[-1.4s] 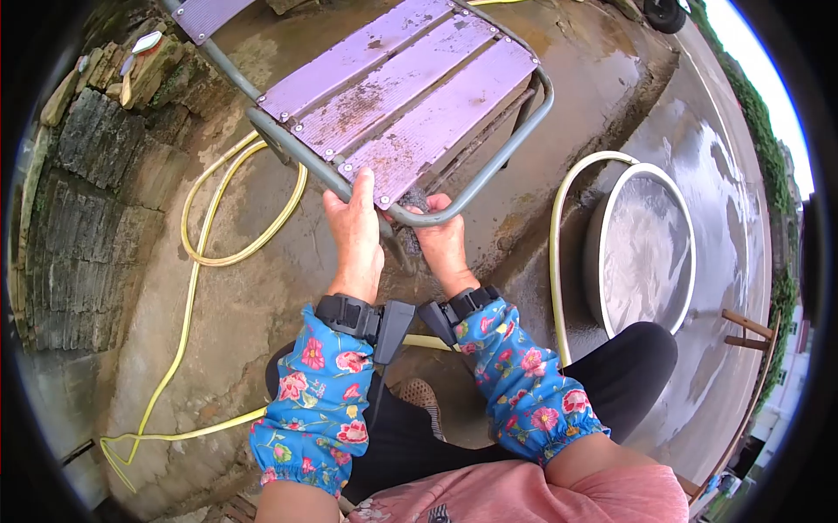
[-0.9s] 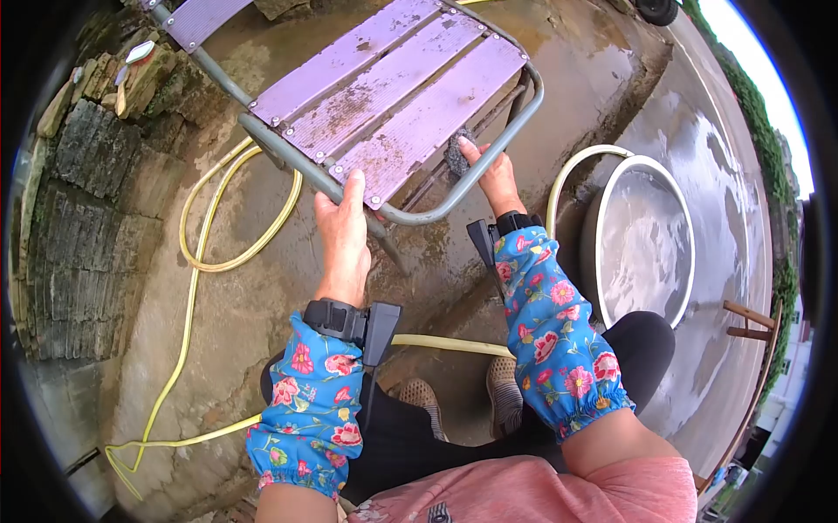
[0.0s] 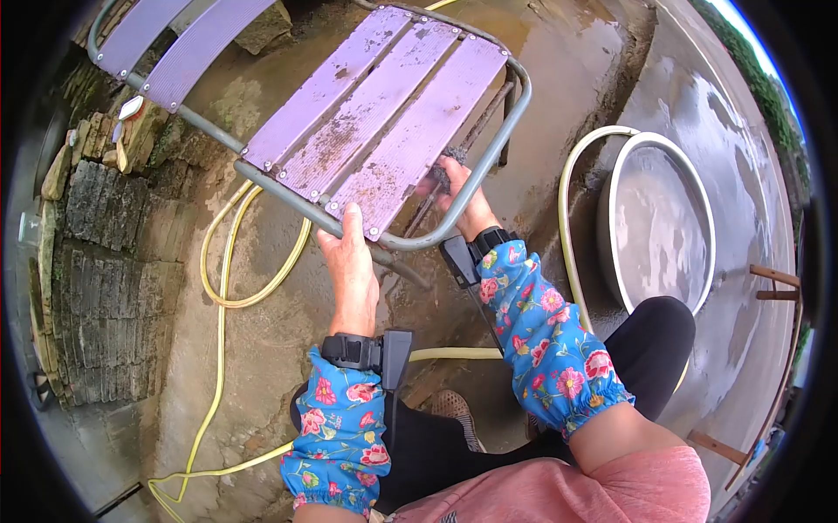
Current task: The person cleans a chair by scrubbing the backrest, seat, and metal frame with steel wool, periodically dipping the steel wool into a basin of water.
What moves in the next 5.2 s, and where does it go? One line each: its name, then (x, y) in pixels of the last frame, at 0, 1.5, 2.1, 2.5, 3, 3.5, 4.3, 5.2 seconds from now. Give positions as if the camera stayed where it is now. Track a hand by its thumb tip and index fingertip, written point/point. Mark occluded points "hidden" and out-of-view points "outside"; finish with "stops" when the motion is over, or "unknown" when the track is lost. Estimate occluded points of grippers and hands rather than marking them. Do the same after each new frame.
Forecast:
purple slatted metal chair: (340, 105) (362, 79) (364, 74) (364, 76) (362, 78) (352, 90) (339, 111) (354, 100)
gray steel wool scrubber: (446, 170) (444, 166) (476, 125) (492, 95) (463, 139) (480, 117) (478, 124) (496, 96)
right hand: (440, 157)/(424, 157) (446, 157)/(446, 164) (483, 110)/(464, 117) (498, 82)/(482, 89) (463, 124)/(466, 137) (482, 102)/(466, 108) (471, 109)/(473, 119) (491, 80)/(486, 89)

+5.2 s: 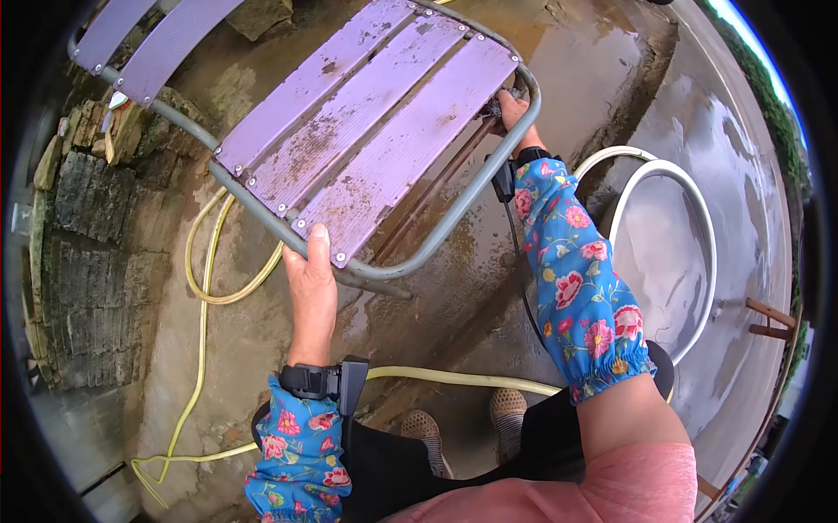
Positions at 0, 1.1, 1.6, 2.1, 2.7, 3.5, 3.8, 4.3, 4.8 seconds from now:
purple slatted metal chair: (334, 105) (336, 91) (343, 93) (359, 92) (330, 100) (324, 107) (305, 113) (321, 99) (330, 85)
gray steel wool scrubber: (500, 105) (387, 262) (519, 230) (629, 306) (540, 190) (612, 166) (424, 215) (482, 131) (507, 88)
left hand: (316, 227)/(306, 217) (317, 224)/(313, 218) (363, 214)/(354, 217) (361, 216)/(356, 216) (351, 215)/(339, 213) (276, 226)/(266, 223) (274, 236)/(274, 232) (288, 237)/(286, 224) (302, 228)/(247, 196)
right hand: (496, 86)/(490, 96) (378, 270)/(386, 274) (526, 222)/(521, 228) (625, 303)/(623, 293) (573, 185)/(554, 156) (640, 168)/(619, 146) (437, 193)/(410, 187) (497, 143)/(493, 126) (515, 106)/(516, 92)

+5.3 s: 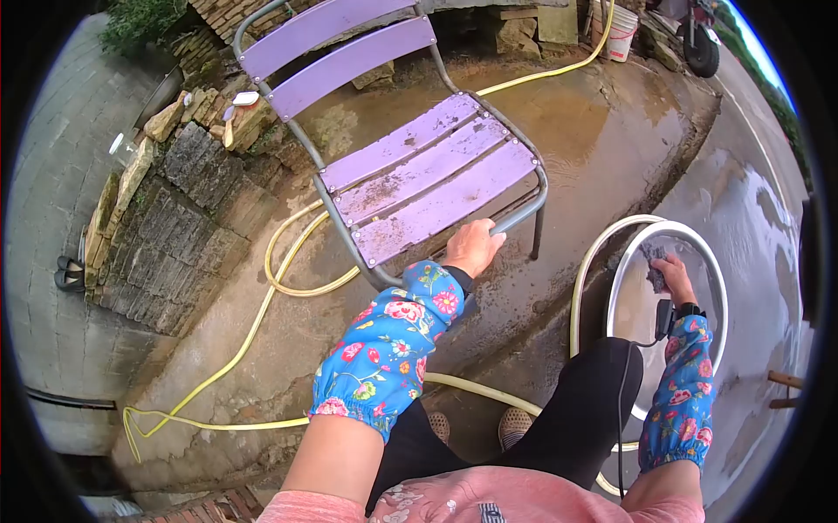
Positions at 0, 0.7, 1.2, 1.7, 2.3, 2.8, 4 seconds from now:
purple slatted metal chair: (403, 154) (394, 170) (378, 173) (377, 173) (375, 172) (377, 173) (381, 168)
gray steel wool scrubber: (657, 265) (550, 200) (484, 190) (476, 177) (473, 162) (477, 179) (454, 119)
left hand: (504, 237)/(493, 232) (477, 278)/(462, 249) (479, 278)/(465, 222) (473, 281)/(463, 222) stops
right hand: (655, 263)/(653, 261) (555, 211)/(555, 200) (493, 197)/(496, 179) (486, 185)/(485, 173) (480, 164)/(481, 154) (487, 184)/(488, 175) (460, 119)/(461, 113)

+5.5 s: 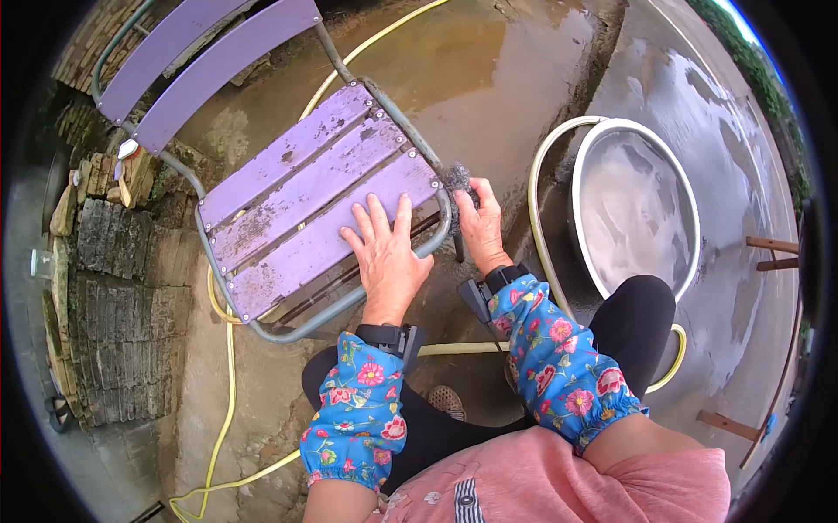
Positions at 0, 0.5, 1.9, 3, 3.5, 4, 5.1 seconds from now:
purple slatted metal chair: (299, 170) (323, 163) (322, 163) (340, 159) (338, 159) (334, 163) (295, 167)
gray steel wool scrubber: (457, 180) (461, 214) (464, 206) (464, 205) (458, 189) (582, 160) (528, 135)
left hand: (420, 259)/(402, 199) (419, 257)/(410, 197) (412, 259)/(424, 231) (413, 254)/(426, 229) (415, 257)/(428, 231) (431, 252)/(436, 220) (452, 229)/(444, 243)
right hand: (452, 192)/(458, 185) (459, 217)/(465, 207) (458, 209)/(464, 197) (461, 212)/(466, 195) (460, 201)/(463, 184) (587, 161)/(592, 152) (535, 141)/(536, 127)

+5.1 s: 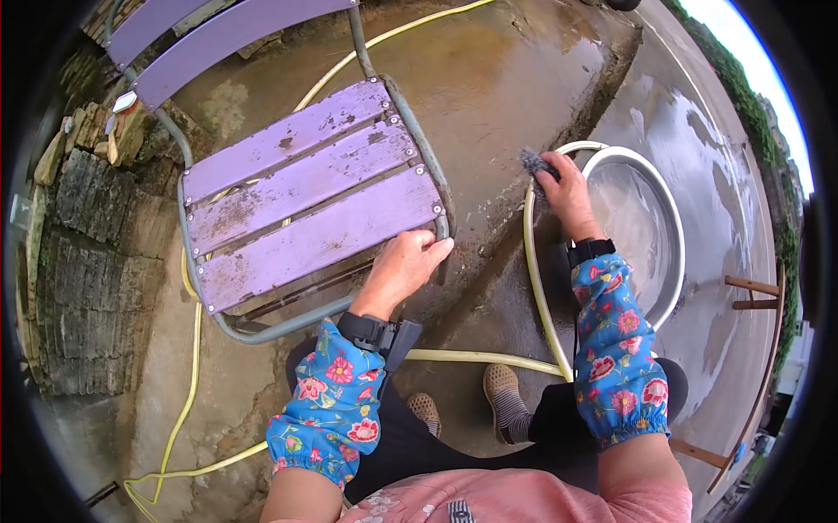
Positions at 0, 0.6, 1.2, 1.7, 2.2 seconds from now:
purple slatted metal chair: (296, 157) (289, 157) (280, 159) (280, 152) (279, 151)
gray steel wool scrubber: (536, 165) (481, 190) (402, 157) (392, 117) (386, 98)
right hand: (541, 172)/(545, 158) (485, 191)/(479, 172) (414, 158)/(409, 144) (396, 120)/(394, 107) (388, 103)/(390, 92)

